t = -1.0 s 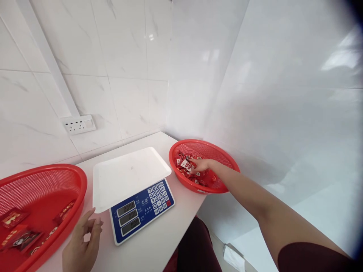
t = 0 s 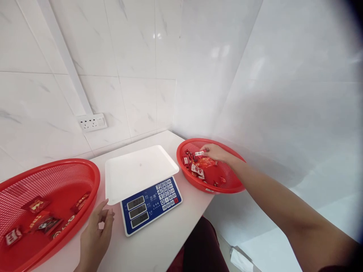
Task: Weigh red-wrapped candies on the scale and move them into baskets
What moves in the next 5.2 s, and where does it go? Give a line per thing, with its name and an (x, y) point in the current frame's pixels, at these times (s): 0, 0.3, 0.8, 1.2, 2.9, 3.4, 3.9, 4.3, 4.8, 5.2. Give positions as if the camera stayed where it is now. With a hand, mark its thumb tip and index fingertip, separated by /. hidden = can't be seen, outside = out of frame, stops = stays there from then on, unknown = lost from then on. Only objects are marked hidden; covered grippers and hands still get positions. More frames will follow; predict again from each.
large orange-red square packet: (208, 162) (147, 171) stops
dark red candy with white label: (200, 153) (163, 144) (147, 157) stops
small orange-red candy: hidden hidden hidden hidden hidden (198, 157) (158, 150) (135, 170) (125, 175) (125, 175)
left hand: (113, 211)/(108, 201) (111, 212)/(105, 200) (109, 211)/(103, 200) (113, 211)/(108, 200) (112, 213)/(112, 207) stops
right hand: (201, 154)/(200, 154) (170, 144)/(170, 145) (170, 148)/(169, 141) (199, 184)/(186, 167) (202, 181)/(197, 171) (195, 162)/(194, 159) (155, 159)/(155, 157) (141, 170)/(138, 164) (164, 163)/(158, 153) (203, 175)/(197, 167)

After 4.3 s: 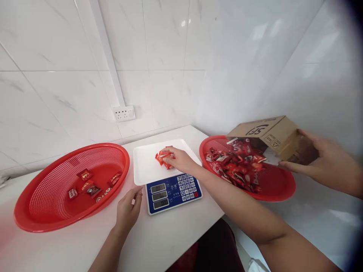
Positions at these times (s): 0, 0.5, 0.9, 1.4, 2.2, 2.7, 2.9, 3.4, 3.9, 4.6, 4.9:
small orange-red candy: (159, 159) (150, 162) stops
pair of red snack packets: hidden hidden hidden (240, 155) (184, 142) (232, 139) hidden hidden hidden hidden hidden
right hand: (166, 159)/(163, 153) (188, 156)/(183, 146) (230, 174)/(223, 164) (238, 156)/(236, 154) (182, 140)/(183, 139) (226, 142)/(224, 140) (240, 161)/(232, 154) (223, 153)/(218, 149) unknown

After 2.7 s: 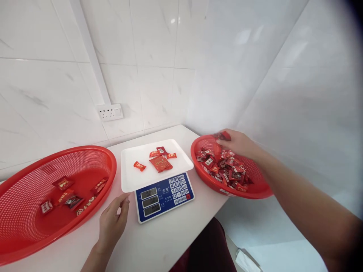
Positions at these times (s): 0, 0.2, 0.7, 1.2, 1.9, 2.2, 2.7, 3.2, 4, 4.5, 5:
small orange-red candy: (140, 165) (140, 165) (140, 165) (140, 165) (140, 165) (140, 165) (140, 165) (140, 165) (142, 165) (143, 168) (212, 186)
left hand: (127, 201)/(128, 195) (126, 200)/(127, 194) (126, 200)/(127, 194) (127, 201)/(127, 195) (124, 200)/(127, 194) (124, 200)/(127, 194) (123, 198)/(125, 193) (142, 179)/(143, 173) (143, 169)/(145, 158) (146, 170)/(148, 169) (164, 205)/(168, 196)
right hand: (217, 143)/(214, 140) (230, 161)/(222, 153) (213, 153)/(208, 149) unknown

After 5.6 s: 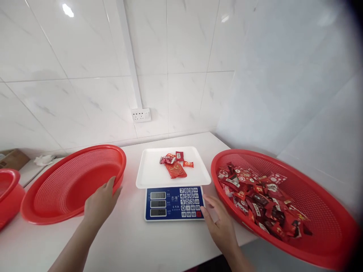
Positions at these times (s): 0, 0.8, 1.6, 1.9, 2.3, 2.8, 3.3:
large orange-red square packet: (175, 170) (175, 170) (179, 173) (140, 159) hidden hidden hidden
dark red candy with white label: (179, 156) (179, 156) (179, 156) (179, 156) (179, 156) (185, 160) (177, 170)
small orange-red candy: (188, 164) (188, 164) (188, 164) (188, 164) (188, 164) (187, 162) (173, 159)
red and silver candy: (168, 159) (161, 157) (100, 192) stops
left hand: (120, 185)/(114, 177) (155, 163)/(167, 156) (173, 176)/(187, 171) (137, 166)/(146, 154) (178, 165)/(175, 151) (190, 162)/(187, 160) (177, 153)/(175, 156)
right hand: (203, 207)/(202, 197) (209, 207)/(206, 199) (212, 206)/(210, 201) stops

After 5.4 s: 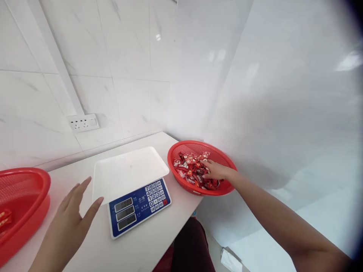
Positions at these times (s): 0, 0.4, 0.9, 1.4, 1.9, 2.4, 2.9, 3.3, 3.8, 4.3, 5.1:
red and white floral candy: hidden hidden (204, 154) (127, 186) stops
dark red packet with white picture: hidden (208, 161) (203, 144) (147, 146) (145, 167) (145, 167) (145, 167) hidden hidden hidden hidden
red candy with white pattern: hidden hidden hidden hidden hidden hidden hidden (143, 157) (140, 152) (124, 157) (124, 157)
small bright red candy: hidden hidden hidden hidden hidden hidden (190, 145) (138, 148) (136, 143) (130, 150) (145, 156)
left hand: (103, 195)/(92, 176) (110, 193)/(105, 176) (103, 195)/(101, 181) (100, 196)/(100, 182) (100, 194)/(101, 182) (105, 195)/(104, 184) (98, 192)/(98, 184) (93, 194)/(94, 183) (95, 195)/(99, 184) stops
right hand: (203, 175)/(199, 161) (206, 165)/(206, 164) (202, 149)/(201, 147) (148, 156)/(146, 152) (180, 160)/(177, 156) (197, 172)/(196, 164) (188, 147)/(189, 151) (140, 150)/(142, 152) (138, 147)/(139, 148) (134, 151)/(134, 153) (146, 157)/(145, 155)

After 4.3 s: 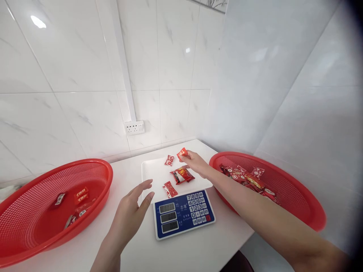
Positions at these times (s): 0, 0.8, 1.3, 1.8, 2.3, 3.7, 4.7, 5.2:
red and white floral candy: (170, 190) (170, 190) (170, 190) (168, 188) (170, 180) stops
red candy with white pattern: (169, 160) (169, 160) (169, 160) (169, 160) (167, 164) (172, 167) stops
small bright red candy: (182, 154) (194, 163) (177, 166) stops
right hand: (179, 156)/(179, 158) (189, 164)/(188, 161) (178, 185)/(173, 173) (165, 195)/(164, 180) (162, 170)/(164, 162) (214, 223)/(207, 213) (201, 234)/(209, 247) (202, 235)/(207, 247)

